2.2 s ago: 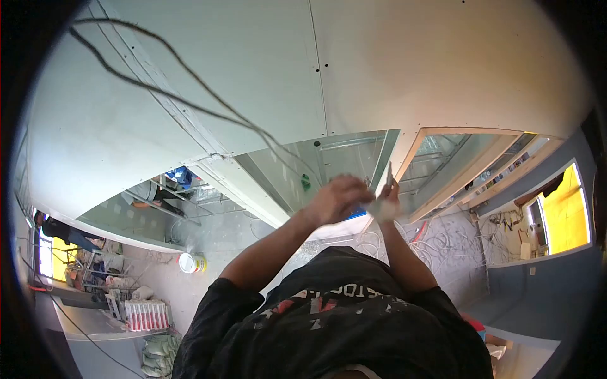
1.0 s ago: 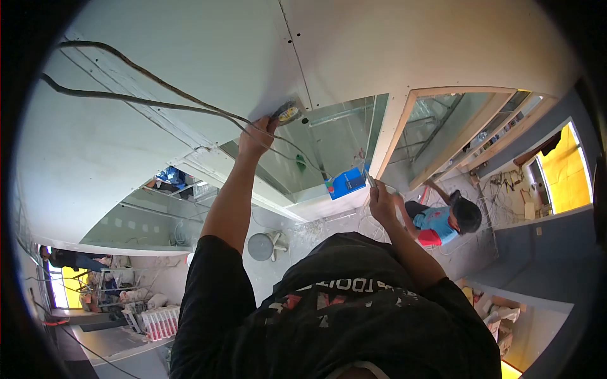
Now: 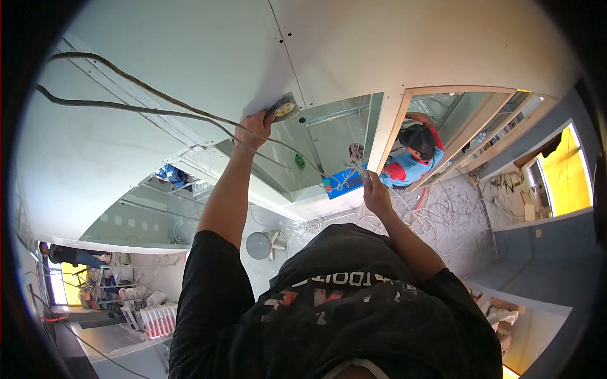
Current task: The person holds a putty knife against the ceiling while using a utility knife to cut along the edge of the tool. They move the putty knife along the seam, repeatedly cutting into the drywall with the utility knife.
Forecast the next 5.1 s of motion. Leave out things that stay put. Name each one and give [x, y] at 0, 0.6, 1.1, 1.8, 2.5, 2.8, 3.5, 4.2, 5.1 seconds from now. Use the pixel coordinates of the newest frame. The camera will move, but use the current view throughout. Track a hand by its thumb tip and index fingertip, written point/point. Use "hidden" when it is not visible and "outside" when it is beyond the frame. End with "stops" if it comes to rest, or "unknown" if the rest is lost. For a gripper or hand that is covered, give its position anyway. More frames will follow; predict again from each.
silver utility knife: [362, 171] [355, 159] [351, 157] [337, 134] [312, 114] [307, 113] [303, 113] [314, 147] [303, 112]
right hand: [365, 180]/[368, 172] [354, 169]/[356, 161] [351, 166]/[354, 157] [338, 143]/[342, 132] [309, 118]/[313, 117] [308, 115]/[311, 120] [304, 116]/[306, 119] [312, 147]/[316, 147] [304, 119]/[306, 119]

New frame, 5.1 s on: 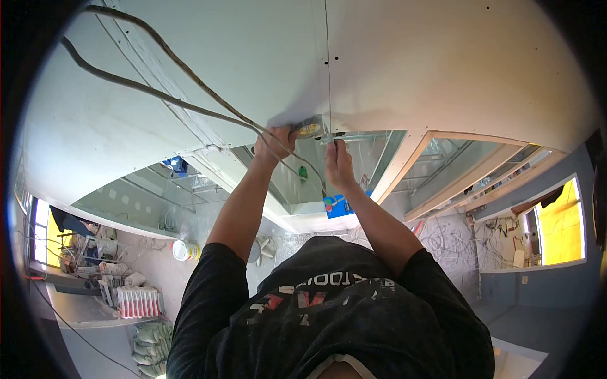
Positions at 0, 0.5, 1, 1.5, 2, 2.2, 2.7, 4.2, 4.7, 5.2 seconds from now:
putty knife with yellow and black handle: [303, 130] [303, 130] [303, 130] [258, 268] [258, 253] [259, 246] hidden [279, 250] [282, 254] [279, 257]
silver utility knife: [329, 138] [329, 138] [341, 184] [388, 242] outside hidden hidden outside outside [313, 21]
left hand: [297, 131]/[289, 132] [296, 132]/[287, 133] [295, 132]/[288, 133] [262, 260]/[259, 262] [273, 240]/[273, 246] [274, 234]/[274, 240] [274, 241]/[274, 247] [284, 255]/[281, 263] [287, 258]/[282, 266] [285, 261]/[279, 270]
right hand: [329, 145]/[331, 146] [329, 144]/[331, 146] [338, 187]/[341, 187] [387, 250]/[390, 245] unknown

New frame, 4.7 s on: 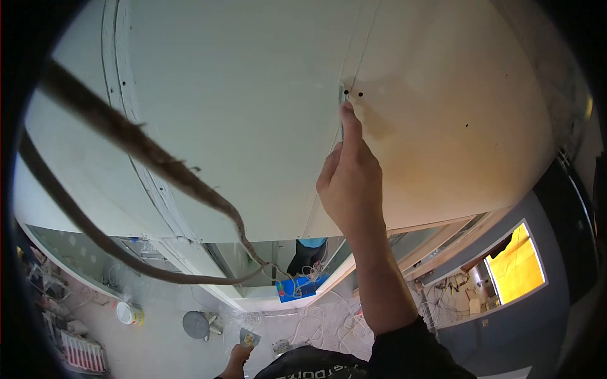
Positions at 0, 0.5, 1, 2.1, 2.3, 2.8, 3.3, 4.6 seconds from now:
putty knife with yellow and black handle: [248, 342] [244, 345] [244, 347] [242, 350] [243, 347] [243, 353] [211, 273] [234, 292]
silver utility knife: [342, 112] [328, 154] [314, 197] [305, 225] [298, 244] [319, 282] [348, 317] [303, 229]
left hand: [253, 347]/[248, 353] [251, 349]/[246, 356] [250, 351]/[244, 357] [248, 354]/[242, 360] [248, 351]/[243, 358] [247, 359]/[244, 364] [213, 280]/[214, 285] [233, 297]/[229, 304]
right hand: [340, 149]/[347, 110] [322, 193]/[335, 151] [311, 229]/[319, 198] [302, 252]/[310, 226] [295, 269]/[301, 243] [318, 294]/[325, 275] [348, 321]/[349, 313] [312, 232]/[315, 221]

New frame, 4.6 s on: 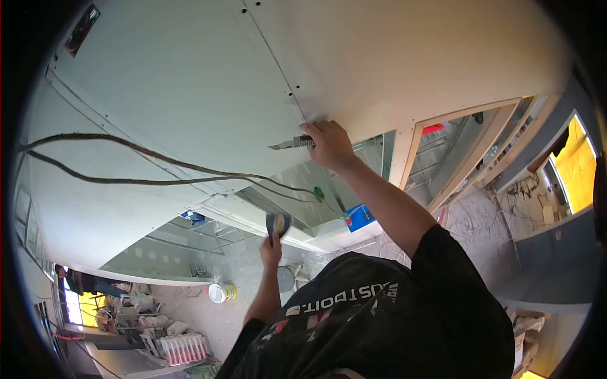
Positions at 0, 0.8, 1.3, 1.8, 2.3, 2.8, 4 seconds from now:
putty knife with yellow and black handle: [277, 228] [284, 274] [276, 240] [313, 153] [369, 176] [397, 182] [307, 168]
silver utility knife: [299, 142] [299, 150] [406, 235] [376, 172] [411, 176] [429, 186] [337, 161]
left hand: [275, 233]/[276, 242] [283, 277]/[288, 286] [276, 244]/[277, 253] [311, 166]/[314, 164] [338, 171]/[341, 169] [297, 138]/[301, 143] [301, 178]/[300, 180]
right hand: [311, 141]/[306, 130] [308, 155]/[304, 148] [395, 241]/[402, 247] [354, 182]/[358, 172] [380, 177]/[382, 181] [404, 184]/[406, 188] [320, 169]/[323, 177]

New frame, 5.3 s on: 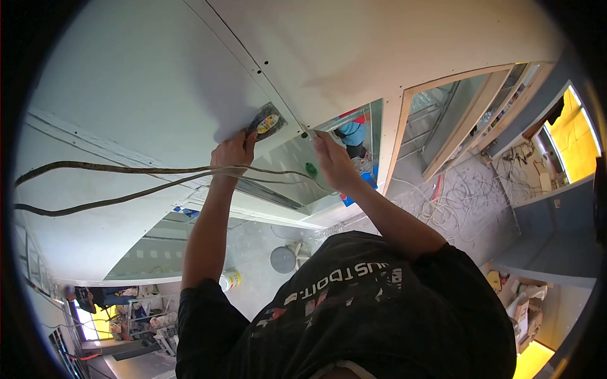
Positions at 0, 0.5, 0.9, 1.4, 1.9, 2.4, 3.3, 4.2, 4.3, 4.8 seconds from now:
putty knife with yellow and black handle: [262, 126] [261, 126] [262, 125] [262, 124] [262, 125] [262, 126] [258, 145] [292, 258] [288, 252] [288, 268]
silver utility knife: [311, 134] [291, 121] [288, 124] [290, 127] [293, 123] [291, 124] [306, 147] [301, 141] [302, 141] [310, 149]
left hand: [255, 133]/[243, 142] [255, 133]/[243, 141] [255, 132]/[244, 140] [254, 133]/[245, 139] [255, 133]/[244, 141] [255, 132]/[243, 144] [251, 154]/[241, 161] [290, 260]/[290, 273] [287, 256]/[288, 268] [287, 270]/[290, 281]
right hand: [315, 140]/[316, 140] [294, 127]/[297, 124] [288, 131]/[292, 126] [291, 136]/[297, 135] [296, 131]/[300, 130] [291, 132]/[295, 130] [307, 153]/[310, 150] [302, 147]/[304, 144] [302, 149]/[305, 147] [313, 156]/[314, 154]

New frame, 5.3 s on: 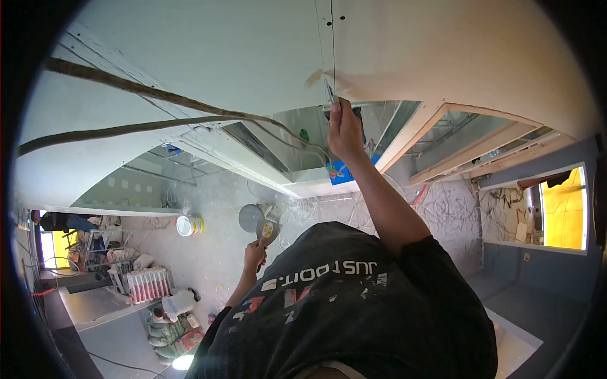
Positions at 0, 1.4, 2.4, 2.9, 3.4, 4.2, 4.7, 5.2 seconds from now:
putty knife with yellow and black handle: [265, 234] [264, 240] [265, 238] [264, 244] [269, 243] [274, 243] [276, 250] [278, 237]
silver utility knife: [334, 98] [330, 53] [338, 29] outside [328, 20] [355, 12] hidden hidden
left hand: [264, 237]/[265, 249] [263, 241]/[264, 253] [263, 239]/[265, 251] [263, 245]/[265, 257] [268, 246]/[270, 258] [274, 244]/[275, 254] [280, 244]/[280, 254] [281, 240]/[280, 249]
right hand: [334, 107]/[332, 104] [331, 62]/[331, 62] [340, 42]/[339, 42] outside [326, 32]/[331, 38] [361, 27]/[365, 5] unknown

